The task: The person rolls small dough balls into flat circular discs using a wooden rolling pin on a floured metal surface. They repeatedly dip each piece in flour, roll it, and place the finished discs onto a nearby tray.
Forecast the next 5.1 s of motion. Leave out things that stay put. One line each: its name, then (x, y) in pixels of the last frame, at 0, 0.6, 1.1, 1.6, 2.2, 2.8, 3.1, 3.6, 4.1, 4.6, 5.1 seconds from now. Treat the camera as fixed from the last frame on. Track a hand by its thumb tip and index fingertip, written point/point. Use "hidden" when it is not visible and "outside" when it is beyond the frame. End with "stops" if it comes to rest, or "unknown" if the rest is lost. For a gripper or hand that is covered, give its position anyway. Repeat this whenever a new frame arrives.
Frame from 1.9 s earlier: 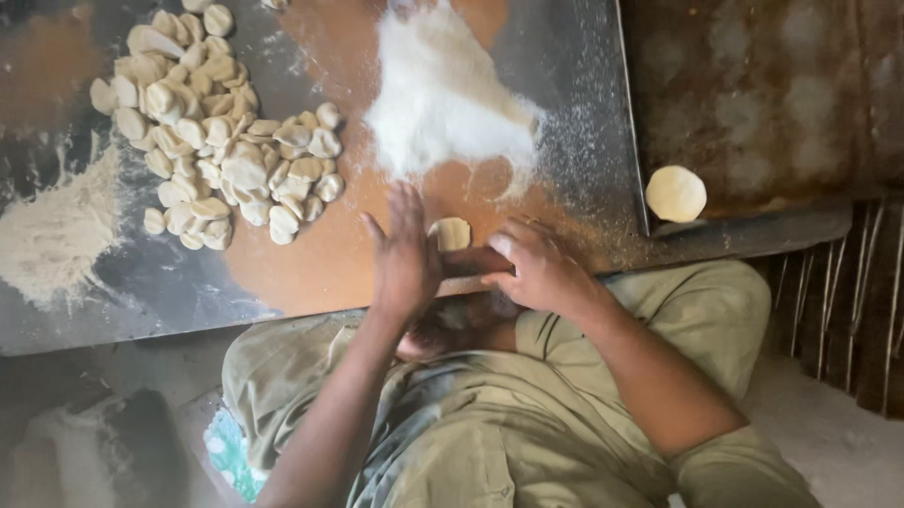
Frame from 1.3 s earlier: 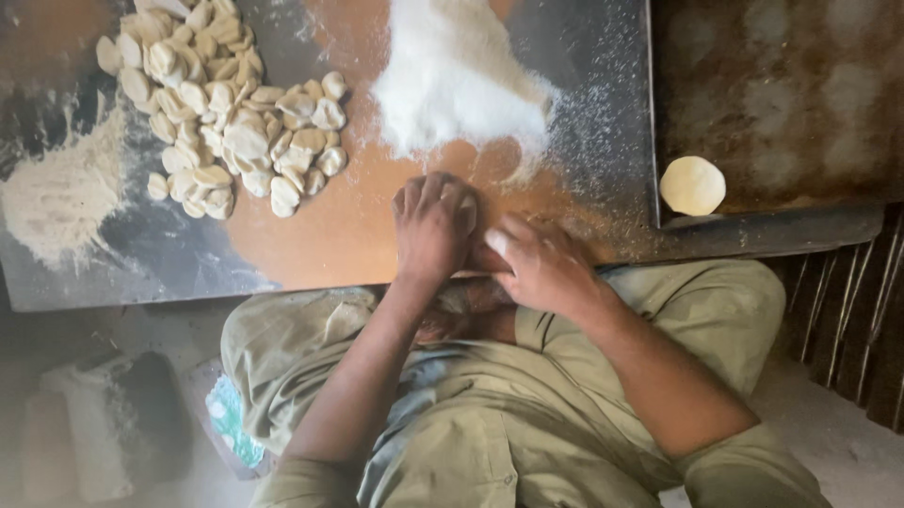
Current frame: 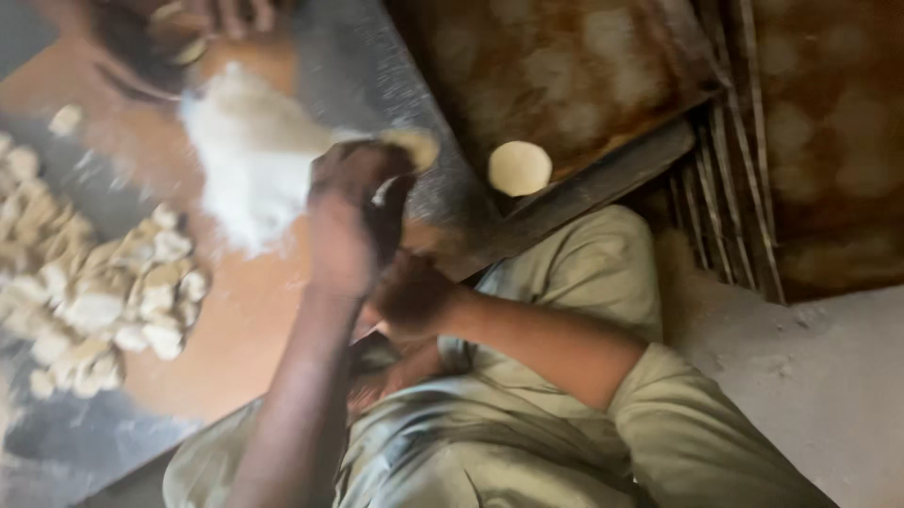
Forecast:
dark wooden rolling pin: (379, 308) (360, 311) (371, 204) (365, 309) (366, 327) (347, 266) (372, 316) (330, 266) (357, 307) (338, 335) (362, 273)
round dough piece: (410, 150) (566, 129) stops
round dough piece: hidden hidden (244, 327) (279, 221) (305, 247) (332, 274) (343, 273) (315, 291) (323, 281) (624, 94) (617, 97)
left hand: (401, 192)/(401, 181) (275, 273)/(240, 253) (248, 342)/(228, 328) (282, 251)/(286, 229) (336, 267)/(324, 225) (271, 222)/(257, 203) (329, 254)/(326, 249) (253, 221)/(251, 225) (308, 280)/(303, 271) (622, 147)/(612, 106) (204, 300)/(156, 297)
right hand: (382, 321)/(367, 299) (398, 309)/(381, 286) (406, 221)/(394, 182) (392, 312)/(368, 285) (394, 322)/(374, 297) (362, 276)/(355, 240) (400, 318)/(376, 286) (349, 287)/(351, 253) (384, 312)/(362, 285) (376, 323)/(362, 301) (396, 283)/(381, 254)

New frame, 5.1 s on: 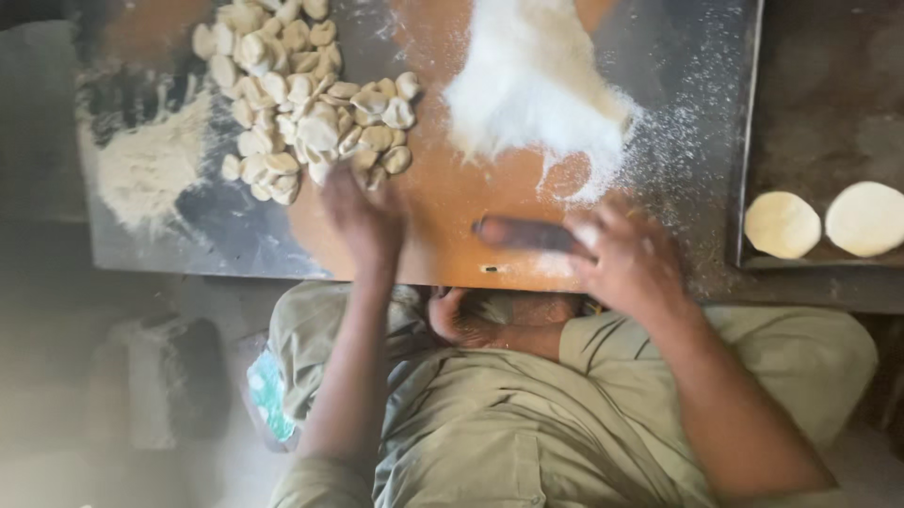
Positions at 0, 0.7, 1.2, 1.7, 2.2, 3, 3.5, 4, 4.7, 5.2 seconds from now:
dark wooden rolling pin: (544, 236) (530, 273) (528, 283) (535, 210) (542, 277) (525, 268) (584, 182) (532, 280) (547, 281) (539, 254)
round dough piece: (336, 175) hidden hidden (518, 225) (524, 225) (787, 155) stops
round dough piece: hidden hidden hidden hidden hidden hidden hidden (555, 165) (534, 235) (531, 225)
left hand: (395, 180)/(362, 155) (478, 198)/(493, 178) (545, 214)/(549, 167) (511, 117)/(484, 71) (519, 215)/(523, 199) (474, 142)/(481, 110) (444, 230)/(427, 196) (510, 162)/(516, 142) (522, 265)/(519, 212) (501, 210)/(495, 169)
right hand: (571, 263)/(573, 229) (556, 293)/(548, 252) (563, 296)/(553, 261) (550, 220)/(575, 191) (553, 292)/(552, 247) (555, 286)/(554, 253) (614, 216)/(630, 174) (565, 286)/(549, 258) (550, 299)/(556, 268) (552, 276)/(560, 238)

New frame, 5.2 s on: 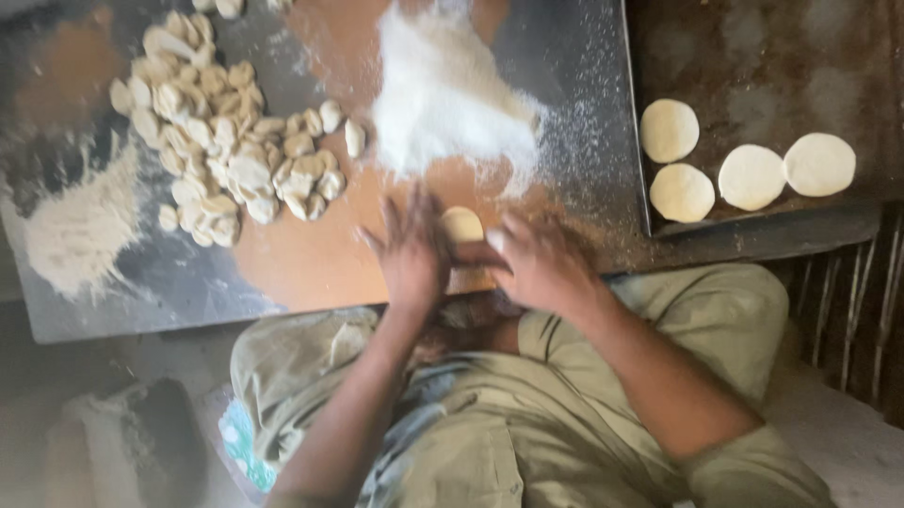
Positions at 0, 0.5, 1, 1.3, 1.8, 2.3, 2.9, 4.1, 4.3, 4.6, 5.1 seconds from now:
dark wooden rolling pin: (477, 254) (452, 253) (461, 271) (466, 273) (465, 277) (514, 172) (509, 190) (487, 281) (469, 241) (475, 238) (458, 269)
round dough piece: (460, 227) (460, 227) (445, 232) (560, 151) (739, 111) stops
round dough piece: hidden hidden hidden hidden hidden hidden hidden (460, 217) (458, 226) (458, 226) (440, 234)
left hand: (437, 218)/(424, 181) (411, 203)/(402, 202) (426, 231)/(426, 214) (533, 162)/(535, 160) (499, 146)/(507, 117) (372, 245)/(366, 234) (364, 250)/(342, 233) (474, 248)/(456, 197) (439, 204)/(404, 157) (429, 194)/(413, 157) (418, 226)/(410, 226)
right hand: (492, 272)/(493, 236) (477, 268)/(481, 238) (484, 286)/(479, 252) (486, 279)/(476, 261) (489, 280)/(478, 258) (540, 200)/(550, 161) (531, 226)/(542, 182) (499, 293)/(490, 260) (482, 264)/(486, 230) (487, 255)/(494, 215) (489, 283)/(485, 251)

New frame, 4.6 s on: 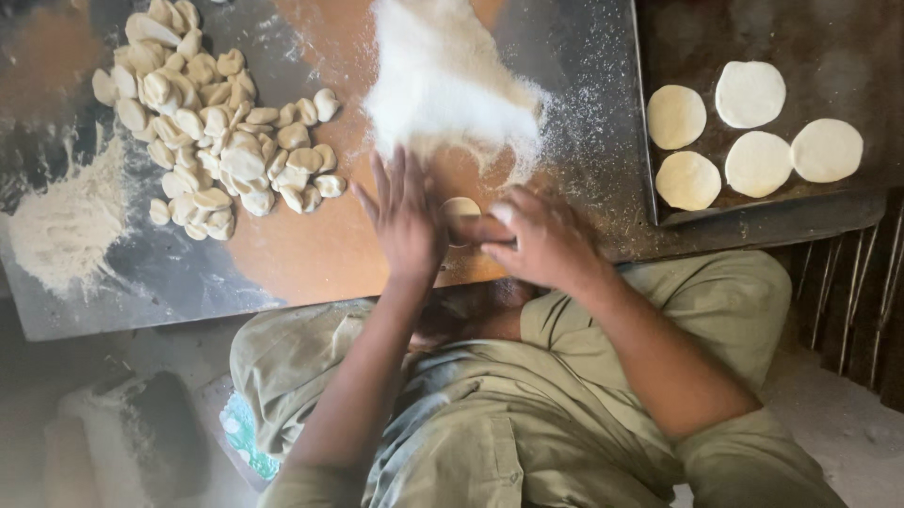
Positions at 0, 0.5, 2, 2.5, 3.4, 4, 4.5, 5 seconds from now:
dark wooden rolling pin: (476, 229) (459, 260) hidden (513, 137) (469, 274) (464, 202) (475, 264) (449, 268)
round dough piece: (460, 217) (440, 225) (830, 80) stops
round dough piece: hidden hidden hidden hidden hidden (455, 224) (462, 233) (433, 234)
left hand: (428, 183)/(411, 145) (418, 217)/(409, 217) (613, 175)/(620, 124) (387, 238)/(349, 202) (462, 206)/(460, 161) (422, 111)/(391, 65) (446, 217)/(448, 202) (411, 212)/(403, 212)
right hand: (488, 246)/(495, 205) (491, 274)/(487, 241) (487, 279)/(481, 253) (539, 183)/(549, 137) (501, 281)/(487, 250) (480, 207)/(493, 180) (500, 276)/(490, 244) (494, 271)/(487, 251)

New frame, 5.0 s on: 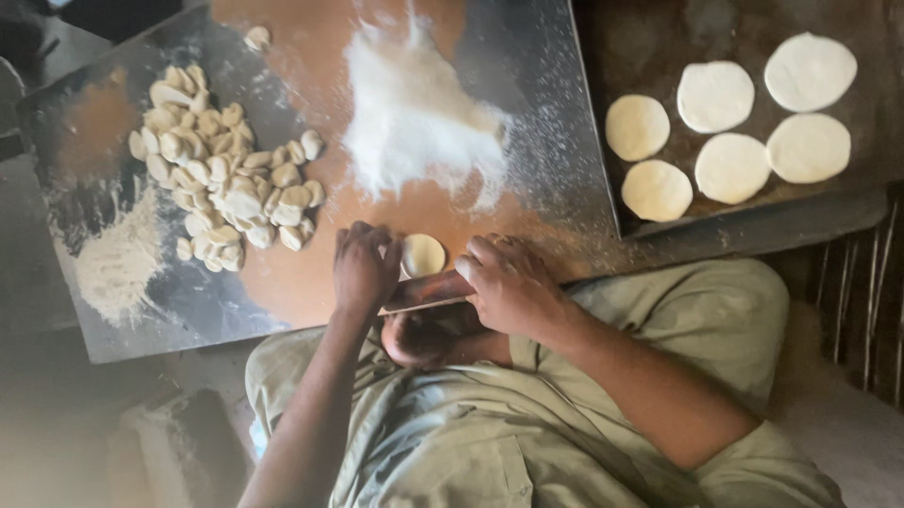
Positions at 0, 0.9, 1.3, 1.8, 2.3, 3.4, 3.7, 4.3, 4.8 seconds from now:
dark wooden rolling pin: (435, 288) (442, 302) (460, 250) (482, 187) (475, 212) (454, 242) (462, 260) (445, 297) (439, 259)
round dough piece: (421, 255) (464, 163) (623, 41) stops
round dough piece: hidden hidden hidden hidden (344, 235) (442, 239) (442, 239) (422, 246) (425, 243)
left hand: (399, 235)/(392, 236) (472, 176)/(471, 173) (590, 161)/(586, 128) (304, 197)/(297, 192) (343, 244)/(347, 226) (413, 188)/(376, 149) (412, 221)/(399, 191) (404, 252)/(397, 253) (399, 220)/(393, 213)
right hand: (476, 290)/(468, 270) (481, 293)/(464, 276) (473, 293)/(467, 278) (512, 217)/(514, 180) (500, 241)/(503, 199) (458, 258)/(463, 222) (471, 277)/(475, 238) (484, 300)/(467, 275) (462, 278)/(462, 242)

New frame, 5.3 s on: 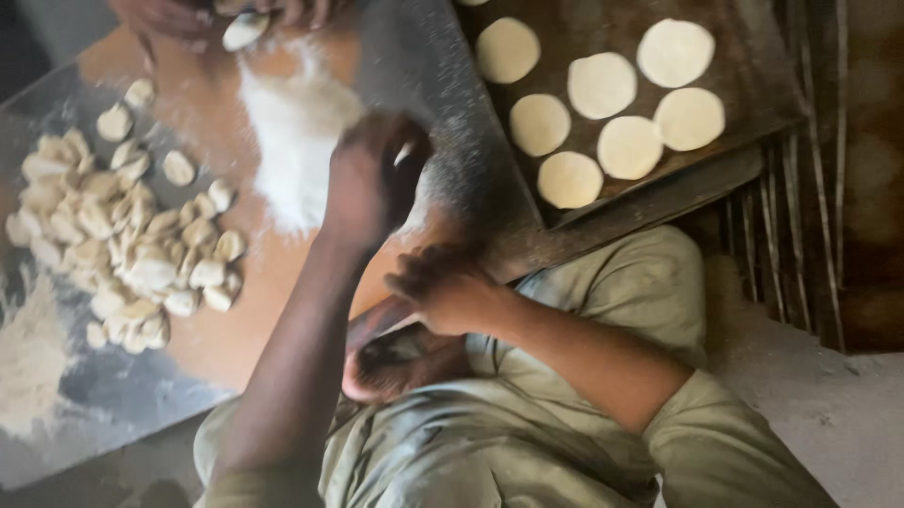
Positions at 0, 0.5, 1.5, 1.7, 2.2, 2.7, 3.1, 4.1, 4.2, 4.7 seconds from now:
dark wooden rolling pin: (387, 316) (392, 297) (403, 258) (402, 275) (399, 273) (390, 255) (402, 252) (405, 251) (403, 250) (405, 244)
round dough piece: (405, 151) (568, 3) (568, 3) (568, 3) (568, 3) (568, 3) (568, 3) hidden hidden hidden
rusty metal baking tray: (879, 141) (879, 141) (879, 141) (879, 141) (879, 141) (879, 141) (879, 141) outside outside (816, 21)
left hand: (415, 158)/(415, 155) (458, 213)/(437, 167) (287, 200)/(260, 181) (288, 173)/(270, 165) (389, 408)/(401, 383) (408, 274)/(379, 232) (383, 275)/(347, 239) (386, 269)/(353, 237) stops
right hand: (414, 306)/(386, 279) (423, 290)/(418, 277) (419, 271)/(427, 237) (413, 291)/(423, 247) (408, 284)/(421, 239) (414, 267)/(417, 244) (745, 176)/(801, 165) (791, 218)/(858, 193) (770, 243)/(831, 231) (696, 220)/(741, 201)

